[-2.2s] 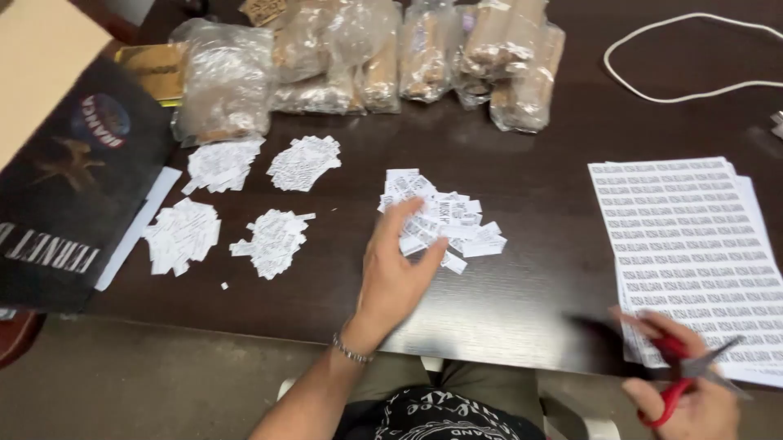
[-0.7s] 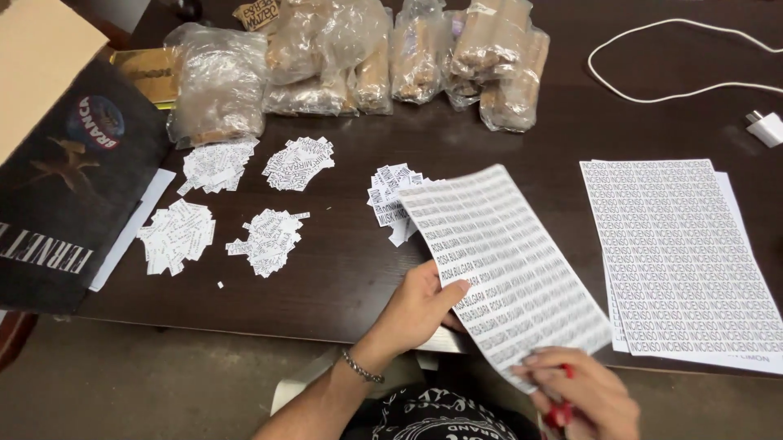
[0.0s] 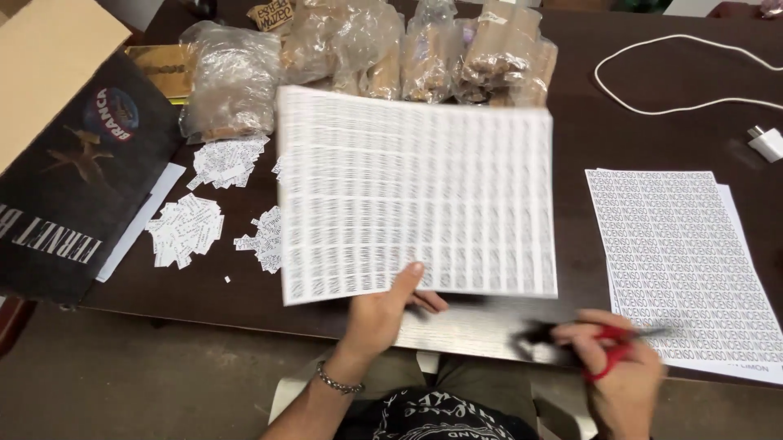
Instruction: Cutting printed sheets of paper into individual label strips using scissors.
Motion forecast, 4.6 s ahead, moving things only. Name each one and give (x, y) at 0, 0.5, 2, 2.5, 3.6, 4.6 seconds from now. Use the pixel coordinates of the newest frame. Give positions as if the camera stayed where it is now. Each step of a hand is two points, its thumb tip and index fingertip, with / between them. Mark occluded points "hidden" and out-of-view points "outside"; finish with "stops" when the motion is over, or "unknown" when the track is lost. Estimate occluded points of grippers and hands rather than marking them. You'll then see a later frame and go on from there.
red-handled scissors: (615, 342) (515, 321) (508, 313) (507, 313) (510, 317) (509, 326)
ROSA BÚLGARA label sheet: (416, 198) (376, 195) (373, 200) (371, 197) (378, 208) (381, 218)
left hand: (422, 267)/(439, 289) (404, 271)/(421, 297) (398, 272)/(411, 301) (398, 272)/(411, 300) (396, 279)/(408, 320) (395, 289)/(402, 332)
right hand: (577, 331)/(579, 318) (484, 339)/(478, 321) (477, 333)/(472, 316) (474, 331)/(472, 316) (473, 327)/(472, 314) (473, 318)/(468, 304)

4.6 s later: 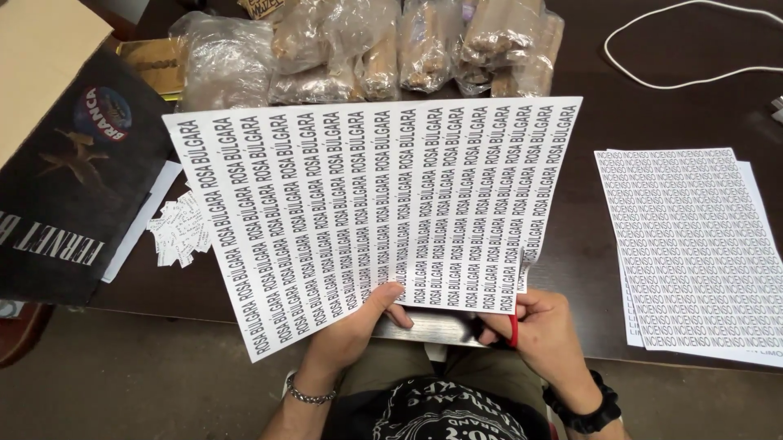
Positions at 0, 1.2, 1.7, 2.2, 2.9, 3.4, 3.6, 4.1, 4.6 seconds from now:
red-handled scissors: (515, 318) (516, 323) (516, 320) (521, 312) (530, 301) (533, 290) (544, 273) (570, 233) (486, 302)
ROSA BÚLGARA label sheet: (379, 214) (383, 229) (387, 239) (394, 249) (397, 257) (399, 257) (401, 257) (357, 209) (324, 190)
left hand: (398, 285)/(406, 328) (399, 306)/(405, 348) (399, 315)/(401, 356) (400, 321)/(401, 362) (402, 325)/(400, 366) (402, 325)/(401, 365) (402, 324)/(403, 362) (388, 285)/(402, 318) (381, 266)/(400, 293)
right hand: (478, 310)/(472, 295) (477, 310)/(475, 287) (480, 303)/(476, 278) (480, 299)/(480, 272) (486, 283)/(488, 254) (493, 266)/(495, 242) (491, 265)/(496, 240) (545, 226)/(527, 224) (454, 328)/(450, 310)

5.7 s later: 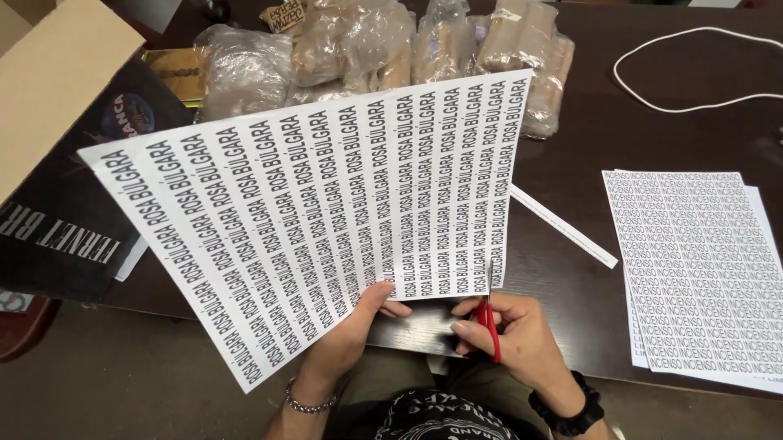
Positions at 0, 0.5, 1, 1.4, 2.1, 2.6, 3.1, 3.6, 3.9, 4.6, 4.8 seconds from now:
red-handled scissors: (487, 312) (491, 316) (496, 323) (494, 321) (497, 323) (499, 317) (503, 310) (511, 309) (515, 303) (523, 293) (526, 288)
ROSA BÚLGARA label sheet: (336, 210) (345, 220) (354, 225) (356, 231) (358, 247) (363, 259) (369, 265) (378, 271) (379, 273) (387, 279) (390, 276)
left hand: (390, 286)/(408, 315) (391, 293)/(410, 324) (393, 300)/(406, 338) (390, 306)/(406, 345) (392, 320)/(408, 358) (391, 330)/(401, 364) (395, 332)/(398, 365) (400, 338)/(403, 368) (400, 339)/(404, 369) (404, 344)/(403, 374) (407, 343)/(407, 370)
right hand: (455, 327)/(453, 318) (456, 318)/(457, 323) (458, 317)/(451, 303) (452, 322)/(449, 299) (453, 310)/(451, 286) (456, 308)/(453, 278) (462, 297)/(459, 274) (469, 290)/(468, 264) (467, 290)/(470, 263) (480, 275)/(481, 253) (483, 272)/(485, 247)

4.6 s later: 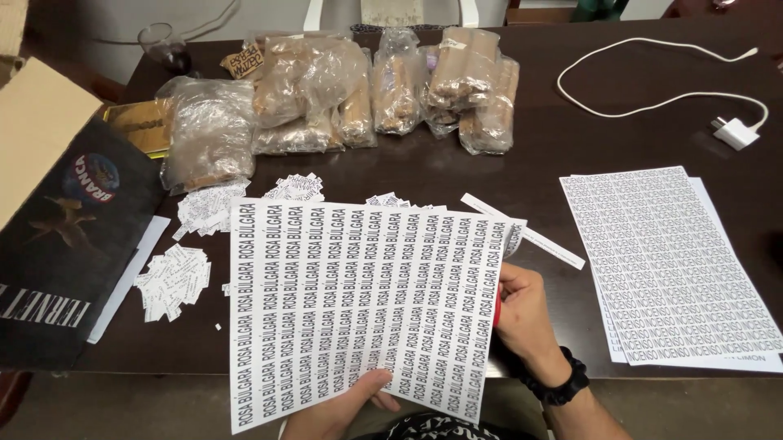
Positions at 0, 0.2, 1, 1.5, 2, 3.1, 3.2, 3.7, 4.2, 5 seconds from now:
red-handled scissors: (498, 307) (500, 302) (452, 329) (452, 322) (447, 323) (452, 328) (452, 329) (451, 325) (456, 324) (458, 337)
ROSA BÚLGARA label sheet: (367, 308) (370, 305) (283, 222) (294, 236) (291, 241) (302, 252) (302, 251) (303, 253) (315, 255) (318, 260)
left hand: (391, 372)/(393, 404) (393, 370)/(396, 398) (357, 292)/(377, 313) (362, 301)/(382, 322) (360, 303)/(380, 326) (367, 311)/(388, 332) (368, 312)/(388, 334) (364, 313)/(384, 337) (369, 315)/(391, 345) (370, 329)/(393, 362)
right hand: (455, 294)/(454, 272) (457, 290)/(457, 266) (425, 362)/(419, 335) (422, 344)/(417, 325) (418, 348)/(415, 331) (418, 335)/(422, 342) (417, 337)/(421, 343) (420, 343)/(419, 336) (421, 335)/(427, 339) (425, 334)/(416, 322)

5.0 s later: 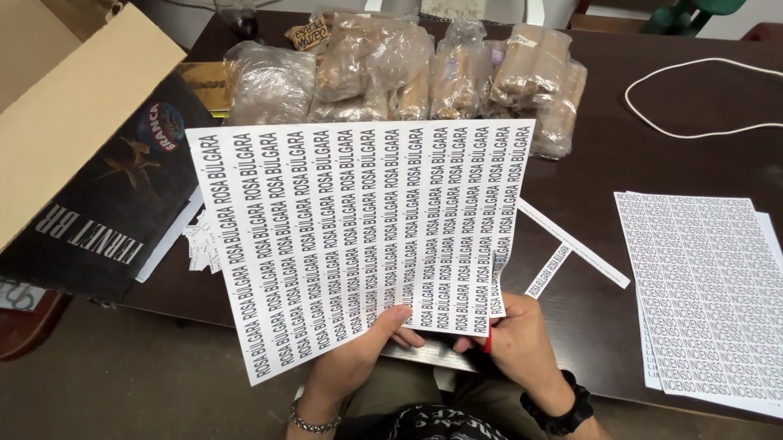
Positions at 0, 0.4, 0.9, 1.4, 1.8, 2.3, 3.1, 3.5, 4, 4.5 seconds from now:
red-handled scissors: (489, 332) (490, 327) (517, 332) (509, 326) (516, 334) (519, 333) (515, 330) (522, 326) (528, 322) (533, 316)
ROSA BÚLGARA label sheet: (362, 235) (367, 247) (398, 255) (409, 243) (413, 248) (413, 265) (409, 274) (410, 289) (414, 302) (414, 310)
left hand: (404, 310)/(422, 346) (405, 321)/(421, 355) (286, 321)/(266, 281) (344, 278)/(345, 257) (350, 281)/(344, 266) (349, 290)/(341, 272) (347, 294)/(342, 273) (350, 301)/(346, 279) (353, 309)/(352, 293) (356, 314)/(356, 294)
right hand: (456, 324)/(449, 311) (453, 314)/(449, 297) (482, 315)/(484, 294) (480, 309)/(476, 291) (485, 321)/(476, 320) (479, 316)/(476, 302) (485, 310)/(505, 329) (479, 315)/(478, 290) (483, 311)/(483, 285) (487, 303)/(487, 274)

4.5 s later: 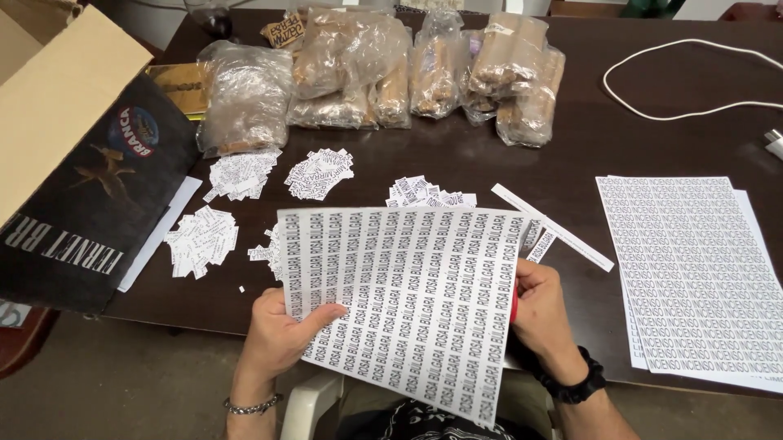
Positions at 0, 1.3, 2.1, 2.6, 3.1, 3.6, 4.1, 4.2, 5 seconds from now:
red-handled scissors: (515, 303) (479, 320) (479, 316) (482, 319) (487, 322) (488, 327) (489, 337) (489, 337) (488, 329)
ROSA BÚLGARA label sheet: (399, 303) (355, 206) (351, 214) (360, 225) (371, 234) (375, 245) (376, 250) (376, 250) (379, 266)
left hand: (341, 311)/(340, 291) (314, 259)/(298, 233) (311, 267)/(294, 244) (318, 271)/(302, 248) (321, 277)/(308, 250) (324, 282)/(311, 250) (328, 287)/(316, 256) (328, 287)/(316, 258) (333, 295)/(322, 264)
right hand: (469, 293)/(469, 264) (451, 342)/(450, 333) (448, 338)/(450, 334) (449, 334)/(449, 333) (449, 328)/(501, 338) (456, 327)/(444, 314) (447, 327)/(445, 322) (445, 330)/(443, 311) (450, 315)/(444, 294)

